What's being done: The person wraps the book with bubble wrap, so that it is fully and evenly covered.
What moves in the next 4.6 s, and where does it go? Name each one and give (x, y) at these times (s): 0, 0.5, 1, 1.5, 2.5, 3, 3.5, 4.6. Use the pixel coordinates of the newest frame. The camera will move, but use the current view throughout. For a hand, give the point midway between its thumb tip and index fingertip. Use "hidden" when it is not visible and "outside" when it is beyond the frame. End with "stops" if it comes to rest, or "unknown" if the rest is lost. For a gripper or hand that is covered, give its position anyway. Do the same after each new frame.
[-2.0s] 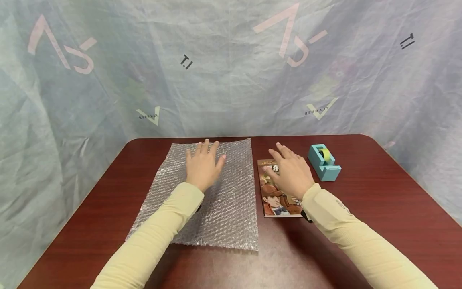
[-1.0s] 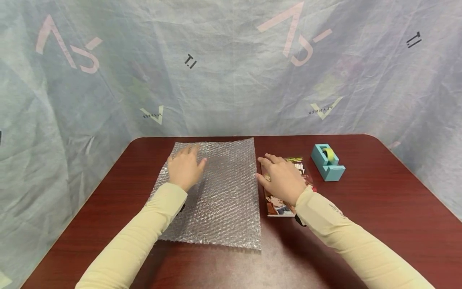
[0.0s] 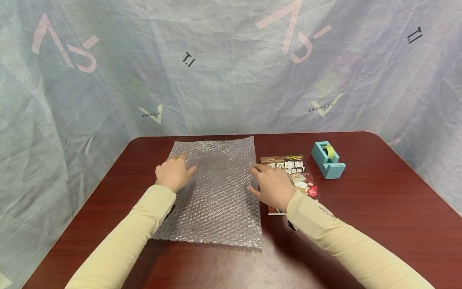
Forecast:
left hand: (190, 161) (186, 171) (186, 178) (186, 181) (186, 180) (185, 179) (179, 179) (166, 178)
right hand: (248, 179) (247, 192) (245, 197) stops

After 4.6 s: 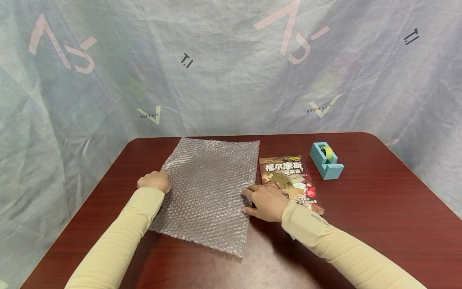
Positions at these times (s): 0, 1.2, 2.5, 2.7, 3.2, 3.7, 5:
left hand: (164, 179) (201, 172) (255, 183) (259, 183) (263, 184) (265, 183) (274, 182)
right hand: (244, 201) (254, 193) (288, 176) (292, 174) (300, 180) stops

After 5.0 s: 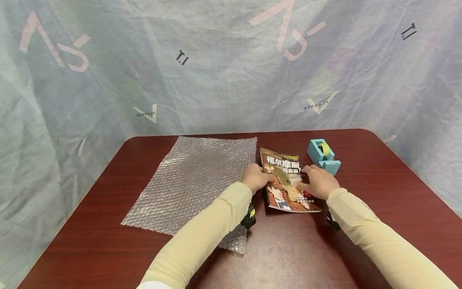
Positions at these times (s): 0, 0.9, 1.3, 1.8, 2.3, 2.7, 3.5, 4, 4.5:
illustrated paperback book: (287, 181) (284, 181) (283, 176) (280, 174) (279, 174) (281, 175) (267, 172) (249, 171) (234, 169)
left hand: (271, 180) (271, 178) (270, 175) (267, 174) (262, 171) (262, 173) (248, 169) (232, 170) (216, 164)
right hand: (300, 179) (299, 175) (300, 173) (298, 172) (298, 171) (300, 170) (287, 167) (269, 166) (257, 163)

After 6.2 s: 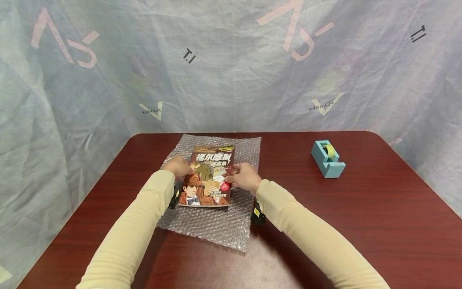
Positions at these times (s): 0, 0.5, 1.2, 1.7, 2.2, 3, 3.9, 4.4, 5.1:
clear bubble wrap sheet: (206, 184) (206, 184) (206, 184) (206, 184) (206, 183) (215, 183) (233, 186) (241, 187) (249, 187)
illustrated paperback book: (209, 174) (210, 174) (210, 177) (210, 178) (211, 178) (220, 180) (237, 182) (245, 183) (253, 184)
left hand: (192, 174) (191, 174) (192, 173) (188, 172) (187, 177) (198, 182) (216, 177) (224, 176) (231, 177)
right hand: (230, 172) (231, 171) (230, 174) (232, 180) (231, 185) (240, 185) (259, 189) (267, 189) (276, 194)

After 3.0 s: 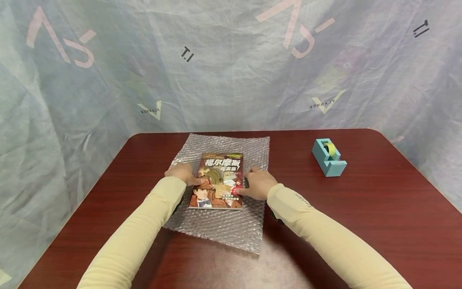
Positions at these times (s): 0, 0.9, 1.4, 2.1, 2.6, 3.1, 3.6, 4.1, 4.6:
clear bubble wrap sheet: (214, 184) (233, 186) (241, 187) (249, 187) stops
illustrated paperback book: (219, 180) (237, 182) (245, 183) (254, 184) stops
left hand: (197, 182) (216, 177) (224, 176) (231, 177) (231, 177) (231, 177) (232, 179) (233, 185) (234, 184)
right hand: (241, 185) (259, 188) (268, 189) (277, 193) (278, 193) (278, 193) (278, 186) (272, 202) (273, 199)

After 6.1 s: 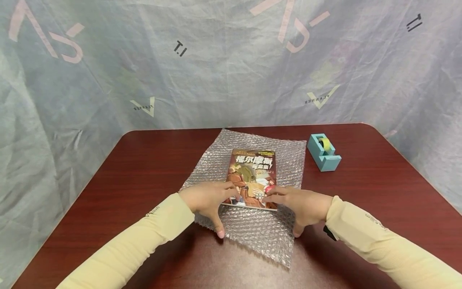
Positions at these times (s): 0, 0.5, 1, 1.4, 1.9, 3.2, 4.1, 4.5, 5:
clear bubble wrap sheet: (247, 185) (247, 184) (246, 181) (246, 179) (246, 178) stops
left hand: (233, 220) (232, 219) (233, 210) (234, 202) (238, 187) (249, 196) (266, 196) stops
right hand: (278, 220) (276, 220) (279, 213) (274, 210) (277, 196) (268, 189) (269, 189) (265, 189) (287, 170)

